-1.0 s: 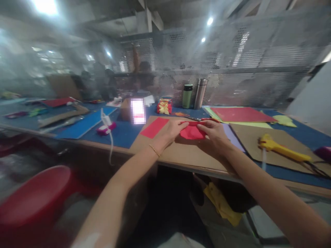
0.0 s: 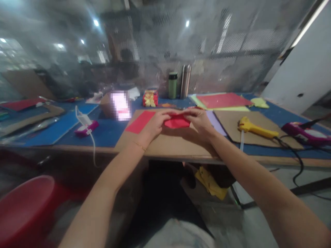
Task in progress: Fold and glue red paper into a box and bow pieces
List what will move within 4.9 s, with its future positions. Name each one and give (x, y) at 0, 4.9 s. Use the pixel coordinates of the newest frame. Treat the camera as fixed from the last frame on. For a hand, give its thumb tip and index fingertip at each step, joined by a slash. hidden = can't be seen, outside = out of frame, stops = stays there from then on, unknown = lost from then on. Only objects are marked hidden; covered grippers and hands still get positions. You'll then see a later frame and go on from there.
folded red paper box: (177, 122) (177, 129)
right hand: (182, 118)/(179, 118) (178, 122)/(182, 127)

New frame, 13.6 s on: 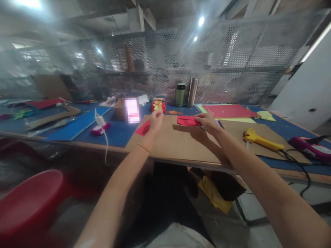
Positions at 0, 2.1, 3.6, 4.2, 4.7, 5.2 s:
folded red paper box: (187, 121) (185, 128) stops
red paper strip: (143, 127) (143, 127) (143, 127) (143, 127) (143, 127) (149, 140)
right hand: (193, 120)/(194, 123) (190, 106)/(170, 114) (125, 188)/(135, 186) (145, 193)/(141, 186) (152, 202)/(150, 207) (163, 135)/(161, 136)

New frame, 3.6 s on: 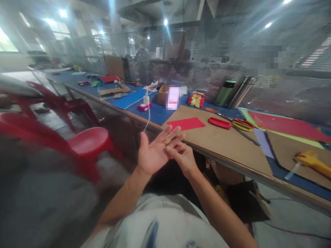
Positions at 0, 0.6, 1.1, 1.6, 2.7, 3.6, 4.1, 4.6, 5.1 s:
red paper strip: (186, 124) (186, 124) (186, 124) (183, 123) (207, 136) (169, 163) (214, 136) (212, 135) (210, 134)
left hand: (141, 129)/(171, 127) (181, 144)/(181, 138) (188, 157)/(183, 160) (174, 137)/(174, 133) (188, 132)/(190, 133) (152, 150)/(146, 157) (191, 128)/(194, 132) (190, 128)/(189, 131) (192, 124)/(191, 126)
right hand: (164, 147)/(167, 151) (173, 159)/(169, 154) (174, 169)/(171, 172) (195, 124)/(192, 125) (226, 148)/(221, 142) (188, 168)/(185, 176) (229, 145)/(224, 145) (230, 145)/(227, 150) (230, 140)/(231, 145)

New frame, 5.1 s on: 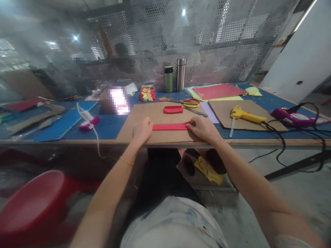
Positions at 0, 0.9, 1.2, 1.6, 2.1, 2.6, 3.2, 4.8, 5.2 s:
left hand: (151, 124)/(151, 126) (151, 125)/(148, 125) (147, 126)/(147, 126) (149, 128)/(148, 127) (148, 127)/(147, 126) (147, 127)/(147, 126) (148, 126)/(149, 126) (174, 126)/(164, 122) (175, 126)/(165, 124)
right hand: (187, 124)/(190, 128) (188, 125)/(191, 129) (188, 126)/(191, 130) (188, 126)/(191, 130) (188, 126)/(191, 130) (188, 126)/(191, 130) (188, 125)/(190, 128) (188, 123)/(186, 126) (179, 132)/(179, 139)

